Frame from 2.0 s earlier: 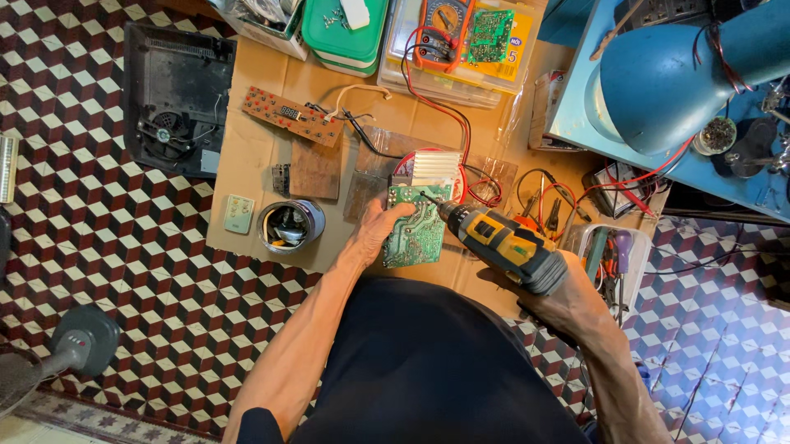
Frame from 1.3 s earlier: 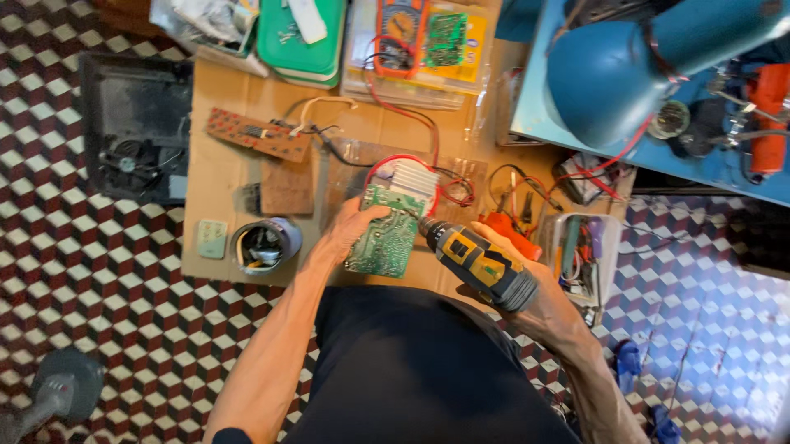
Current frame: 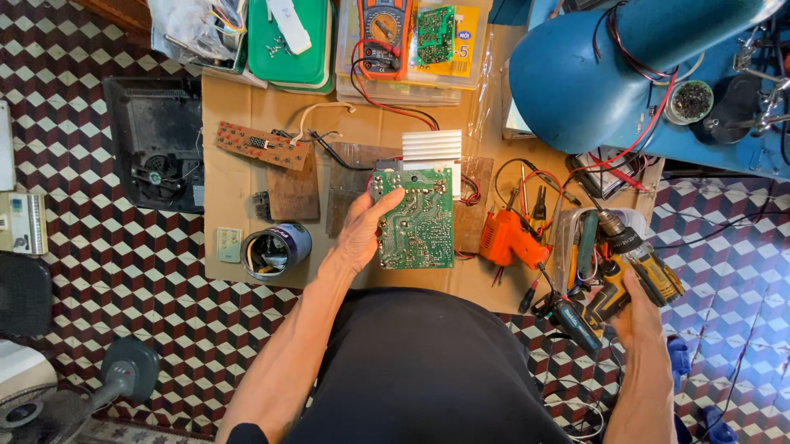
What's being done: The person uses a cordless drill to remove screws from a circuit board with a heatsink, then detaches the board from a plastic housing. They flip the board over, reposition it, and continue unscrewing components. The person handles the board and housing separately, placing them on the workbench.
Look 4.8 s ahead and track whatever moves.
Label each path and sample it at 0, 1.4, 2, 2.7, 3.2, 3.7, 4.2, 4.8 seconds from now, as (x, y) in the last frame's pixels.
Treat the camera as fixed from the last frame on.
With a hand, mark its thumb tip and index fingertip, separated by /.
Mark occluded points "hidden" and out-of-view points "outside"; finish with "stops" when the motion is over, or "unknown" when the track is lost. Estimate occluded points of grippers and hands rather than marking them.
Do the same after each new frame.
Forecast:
circuit board with heatsink: (417, 206) (439, 237) (437, 235) (410, 225) (410, 230) (414, 233) (413, 230) (404, 229)
left hand: (397, 194)/(406, 186) (415, 218)/(424, 203) (445, 250)/(423, 193) (385, 203)/(434, 219) (381, 212)/(419, 221) (397, 214)/(442, 219) (391, 210)/(436, 209) (388, 210)/(437, 215)
right hand: (629, 271)/(619, 269) (491, 215)/(499, 183) (463, 214)/(480, 182) (437, 229)/(470, 161) (429, 230)/(471, 163) (438, 224)/(463, 177) (443, 213)/(453, 185) (451, 209)/(454, 183)

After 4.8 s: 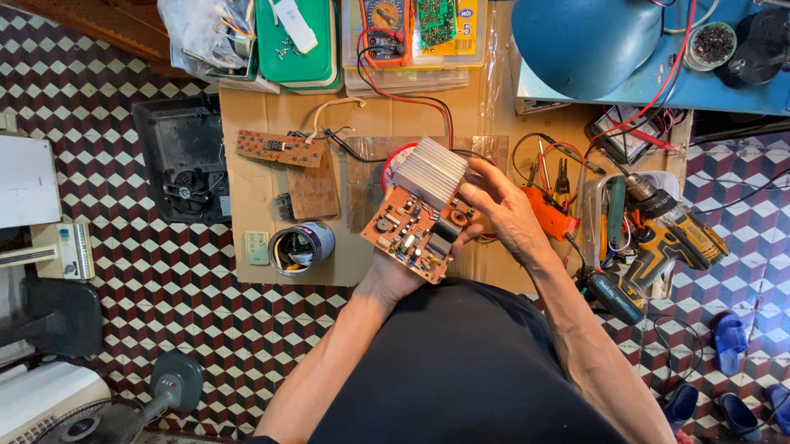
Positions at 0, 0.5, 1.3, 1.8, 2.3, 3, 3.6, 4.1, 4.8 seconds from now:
circuit board with heatsink: (422, 213) (422, 211) (421, 216) (425, 222) (448, 207) (464, 195) (460, 194) (453, 191) (445, 189)
left hand: (404, 196)/(454, 196) (396, 191)/(455, 197) (383, 196)/(447, 201) (397, 197)/(446, 204) (430, 194)/(466, 201) (435, 171)/(482, 192) (432, 179)/(474, 190) (435, 181)/(479, 189) (425, 183)/(468, 193)
right hand: (467, 188)/(468, 163) (489, 187)/(488, 166) (492, 212)/(492, 194) (444, 217)/(467, 162) (465, 197)/(490, 162) (476, 183)/(509, 154) (478, 187)/(505, 152) (510, 194)/(515, 173) (504, 230)/(503, 216)

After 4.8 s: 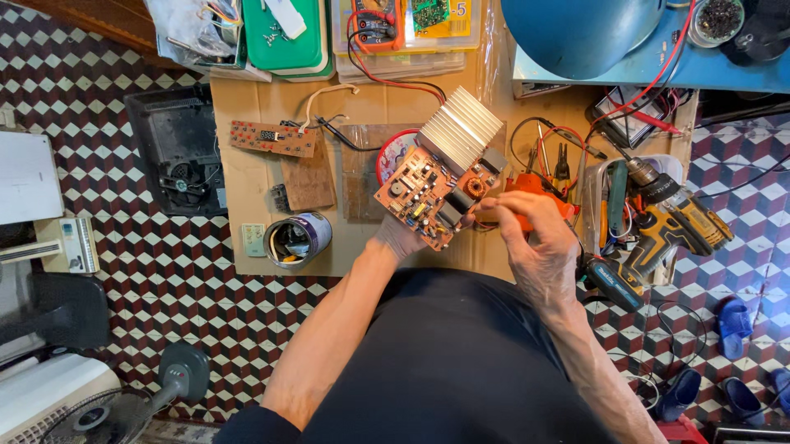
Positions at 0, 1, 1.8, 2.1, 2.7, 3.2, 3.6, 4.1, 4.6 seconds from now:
circuit board with heatsink: (441, 173) (419, 160) (341, 175) (383, 177) (396, 159) (395, 156) (395, 159) (399, 160) (385, 166)
left hand: (421, 167)/(465, 176) (384, 145)/(445, 145) (290, 161)/(357, 144) (363, 172)/(384, 170) (391, 168)/(398, 163) (368, 172)/(360, 157) (359, 220)/(371, 218) (394, 202)/(395, 196) (381, 207)/(387, 205)
right hand: (499, 212)/(498, 198) (479, 206)/(477, 203) outside (789, 316)/(768, 318) (565, 285)/(578, 267) (494, 260)/(500, 263) (459, 235)/(460, 229) (458, 269)/(457, 290) (412, 253)/(430, 220)

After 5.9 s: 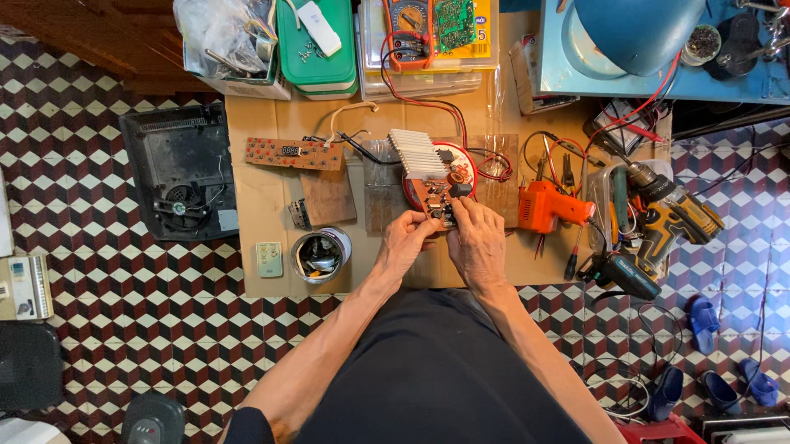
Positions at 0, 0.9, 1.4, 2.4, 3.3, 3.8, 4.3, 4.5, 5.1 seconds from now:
circuit board with heatsink: (432, 180) (436, 199) (440, 201) (440, 198) (465, 190) (448, 200) stops
small green circuit board: (454, 23) (454, 23) (454, 23) (454, 23) (454, 23) (454, 23) (454, 23) (454, 23) (481, 19)
left hand: (435, 221)/(434, 220) (413, 179)/(408, 186) (421, 197)/(426, 177) (435, 155)/(424, 176) (407, 159)/(412, 159) (400, 181)/(400, 177) (420, 109)/(380, 77) (440, 57)/(388, 10) (487, 7)/(484, 28)
right hand: (456, 231)/(456, 199) (474, 228)/(464, 202) (472, 232)/(460, 206) (467, 225)/(459, 201) (497, 215)/(494, 198) (490, 198)/(483, 192) (484, 108)/(492, 101) (471, 45)/(491, 42) (481, 55)/(501, 13)

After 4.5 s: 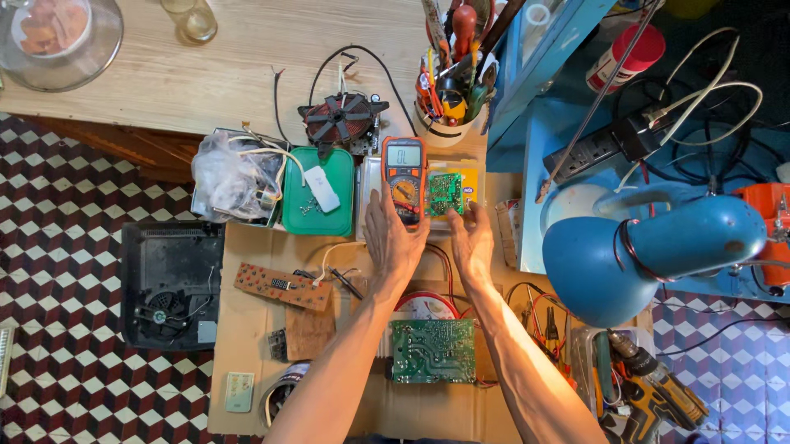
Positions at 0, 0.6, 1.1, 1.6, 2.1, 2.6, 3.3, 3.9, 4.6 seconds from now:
circuit board with heatsink: (426, 350) (426, 350) (426, 350) (426, 350) (426, 350) (426, 350) (426, 350) (423, 366) (410, 374)
small green circuit board: (444, 194) (464, 201) (535, 136) (560, 128) (560, 128) (560, 128) hidden hidden hidden
orange multimeter: (404, 178) (404, 178) (404, 178) (404, 178) (399, 181) (369, 188) (393, 203) (387, 204) (387, 204)
clear plastic box with yellow label: (428, 195) (428, 195) (428, 195) (428, 195) (430, 204) (443, 215) (523, 326) outside (431, 362)
left hand: (426, 221)/(382, 183) (469, 196)/(468, 201) (525, 127)/(534, 133) (548, 146)/(540, 125) (429, 213)/(371, 174) (395, 226)/(339, 186) (425, 272)/(410, 232) (408, 401)/(432, 338) (398, 425)/(403, 351)
right hand: (455, 214)/(475, 206) (461, 237)/(479, 209) (470, 300)/(485, 270) (448, 315)/(452, 287) (472, 235)/(483, 236) (491, 250)/(487, 247) (558, 393)/(561, 375) outside (475, 381)/(469, 365)

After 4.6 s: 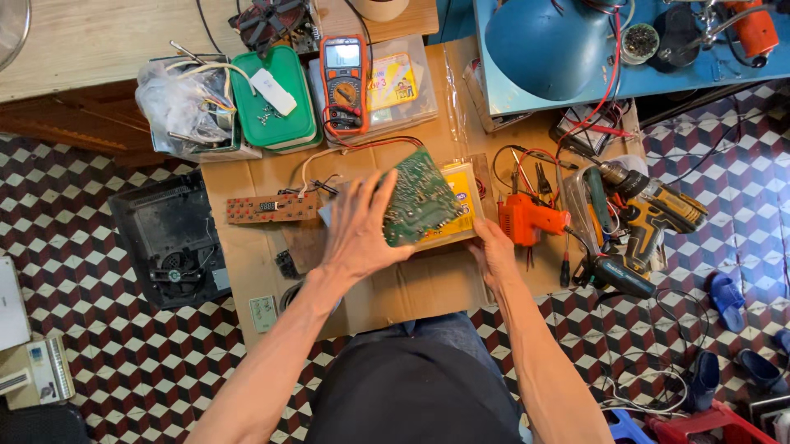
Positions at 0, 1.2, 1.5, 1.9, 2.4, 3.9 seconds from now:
circuit board with heatsink: (405, 202) (422, 201) stops
clear plastic box with yellow label: (432, 212) (423, 199) stops
orange soldering gun: (528, 220) (528, 220) (528, 220) (528, 220) (533, 204) (529, 209)
left hand: (407, 253)/(388, 174) (424, 238)/(440, 260) (450, 237)/(462, 257) (450, 241)/(446, 237) (443, 240)/(440, 236) (449, 256)/(447, 251)
right hand: (480, 221)/(472, 215) (605, 202)/(616, 178) (596, 184)/(596, 166) (575, 177)/(569, 168) (569, 195)/(557, 201) (562, 213)/(553, 214)

